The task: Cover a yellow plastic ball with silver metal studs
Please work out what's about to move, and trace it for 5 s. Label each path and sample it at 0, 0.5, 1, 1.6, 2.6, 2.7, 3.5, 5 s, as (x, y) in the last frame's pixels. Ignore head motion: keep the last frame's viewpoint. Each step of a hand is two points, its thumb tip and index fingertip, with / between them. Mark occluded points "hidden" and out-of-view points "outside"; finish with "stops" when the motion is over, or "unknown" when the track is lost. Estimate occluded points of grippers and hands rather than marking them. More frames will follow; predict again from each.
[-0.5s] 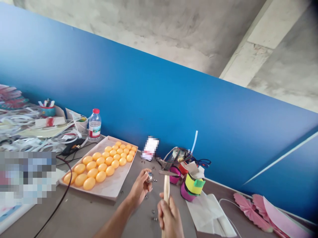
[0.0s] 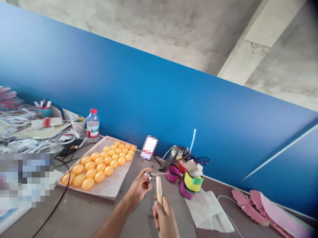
yellow ball covered with silver studs: (148, 177) (150, 179) (146, 179) (147, 178) (147, 175) (146, 173) (144, 169) (149, 173)
hammer with wooden handle: (159, 194) (168, 193) (157, 196) (160, 194) (169, 192) (175, 192) (171, 197) (175, 210)
left hand: (150, 174)/(151, 170) (146, 170)/(151, 173) (146, 170)/(149, 169) (145, 170)/(149, 170) (144, 168)/(148, 168) (143, 168)/(147, 164) (142, 167)/(145, 169) (147, 172)/(149, 165)
right hand: (158, 198)/(156, 199) (161, 197)/(158, 196) (155, 199)/(153, 199) (157, 199)/(155, 199) (166, 195)/(163, 195) (171, 195)/(171, 194) (174, 203)/(172, 195) (161, 175)/(161, 171)

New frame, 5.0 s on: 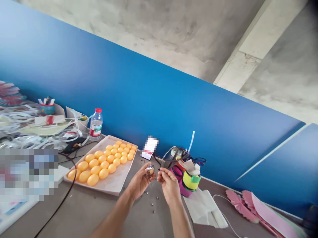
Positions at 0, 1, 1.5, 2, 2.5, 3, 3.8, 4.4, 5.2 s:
left hand: (148, 170)/(150, 164) (150, 170)/(151, 168) (152, 171)/(153, 171) (151, 171)/(152, 171) (147, 167)/(148, 169) (147, 167)/(147, 168) (147, 167)/(147, 168) (148, 168)/(149, 168) (149, 169)/(148, 172)
right hand: (162, 171)/(161, 169) (156, 173)/(156, 174) (156, 175)/(158, 178) (158, 173)/(158, 177) (150, 181)/(147, 178) (152, 178)/(151, 179) (155, 174)/(155, 177) (156, 173)/(157, 174) (152, 175)/(152, 176)

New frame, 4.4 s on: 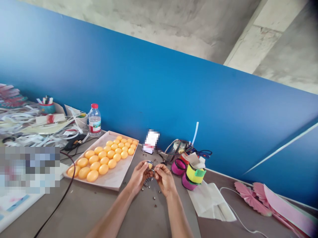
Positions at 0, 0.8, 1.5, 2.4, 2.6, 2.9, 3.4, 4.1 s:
right hand: (157, 168)/(158, 168) (153, 169)/(153, 170) (152, 169)/(155, 171) (154, 174)/(152, 175) (156, 171)/(156, 171) (155, 167)/(156, 168) (153, 168)/(154, 168) (154, 169)/(156, 171)

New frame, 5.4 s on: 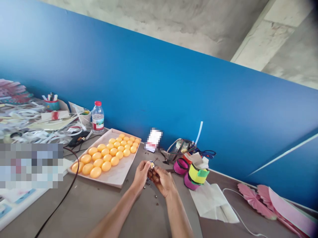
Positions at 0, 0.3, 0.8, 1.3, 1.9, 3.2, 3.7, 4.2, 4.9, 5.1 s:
right hand: (155, 167)/(156, 173) (155, 166)/(156, 172) (160, 167)/(161, 165) (157, 166)/(158, 166) (154, 167)/(153, 168) (154, 168)/(153, 169) (154, 168)/(153, 169) (158, 169)/(156, 166) (157, 170)/(155, 169) (160, 165)/(160, 166)

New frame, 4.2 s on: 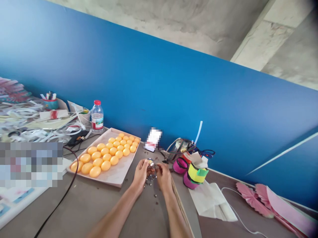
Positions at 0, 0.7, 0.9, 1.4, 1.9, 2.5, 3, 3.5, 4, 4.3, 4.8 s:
left hand: (148, 160)/(149, 163) (146, 159)/(148, 161) (148, 160)/(149, 160) (152, 161)/(152, 161) (152, 163)/(153, 163) (153, 164)/(152, 164) (149, 161)/(150, 161) (150, 161)/(150, 160) (154, 164)/(153, 162) stops
right hand: (158, 168)/(156, 166) (157, 169)/(155, 169) (159, 164)/(160, 165) (157, 166)/(157, 166) (157, 168)/(158, 168) (156, 166)/(158, 168) (153, 175)/(151, 172) (158, 166)/(158, 166) (157, 168)/(157, 168) stops

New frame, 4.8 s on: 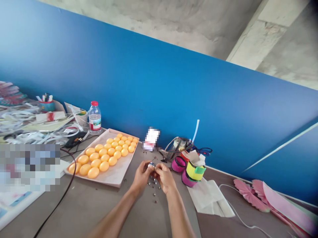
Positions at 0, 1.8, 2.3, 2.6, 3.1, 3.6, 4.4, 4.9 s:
left hand: (153, 166)/(152, 163) (146, 159)/(146, 159) (147, 160)/(147, 159) (148, 161)/(148, 160) (149, 162)/(148, 161) (150, 164)/(149, 162) (147, 160)/(147, 160) (146, 160)/(146, 160)
right hand: (155, 167)/(158, 168) (152, 167)/(152, 171) (153, 165)/(154, 165) (151, 165)/(151, 166) (151, 167)/(151, 167) (151, 166)/(154, 169) (154, 174)/(150, 175) (155, 172)/(152, 170)

